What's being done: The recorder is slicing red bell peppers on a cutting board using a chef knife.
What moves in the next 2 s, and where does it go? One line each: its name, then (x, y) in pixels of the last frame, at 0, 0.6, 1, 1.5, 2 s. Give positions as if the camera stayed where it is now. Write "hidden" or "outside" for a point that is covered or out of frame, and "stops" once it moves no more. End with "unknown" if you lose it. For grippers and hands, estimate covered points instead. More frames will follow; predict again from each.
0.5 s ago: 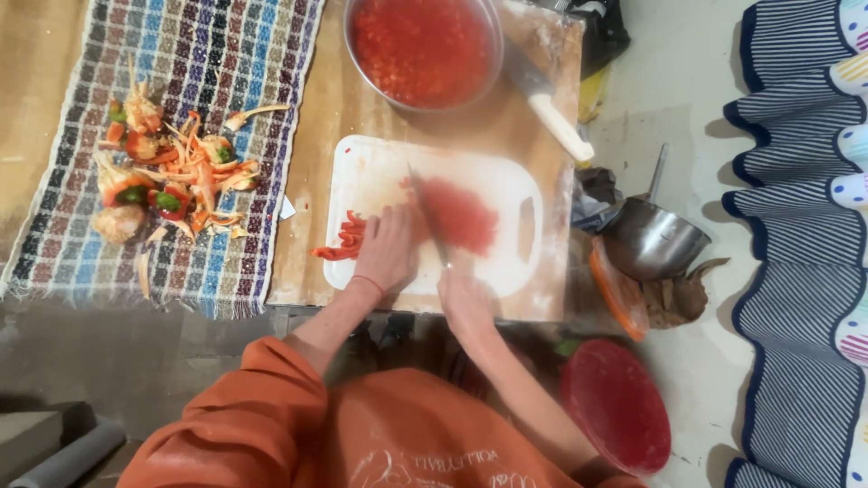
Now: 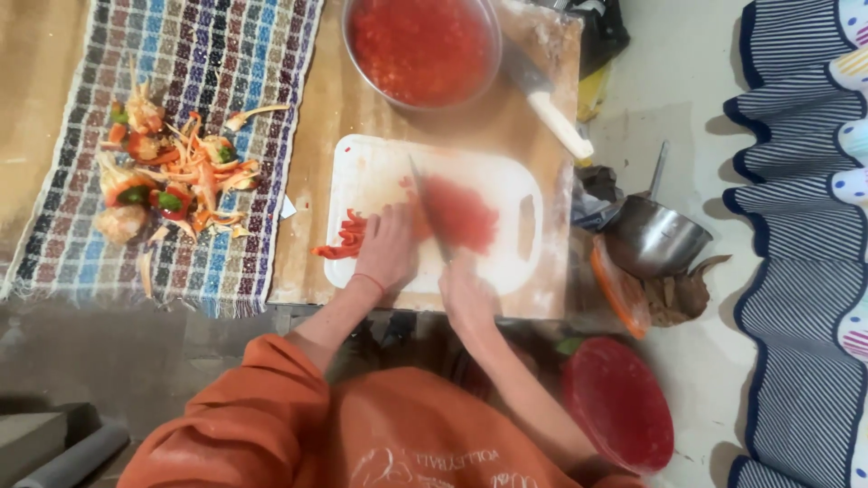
steel chopping knife: (434, 224) (426, 212) (426, 222) (422, 215) (420, 214)

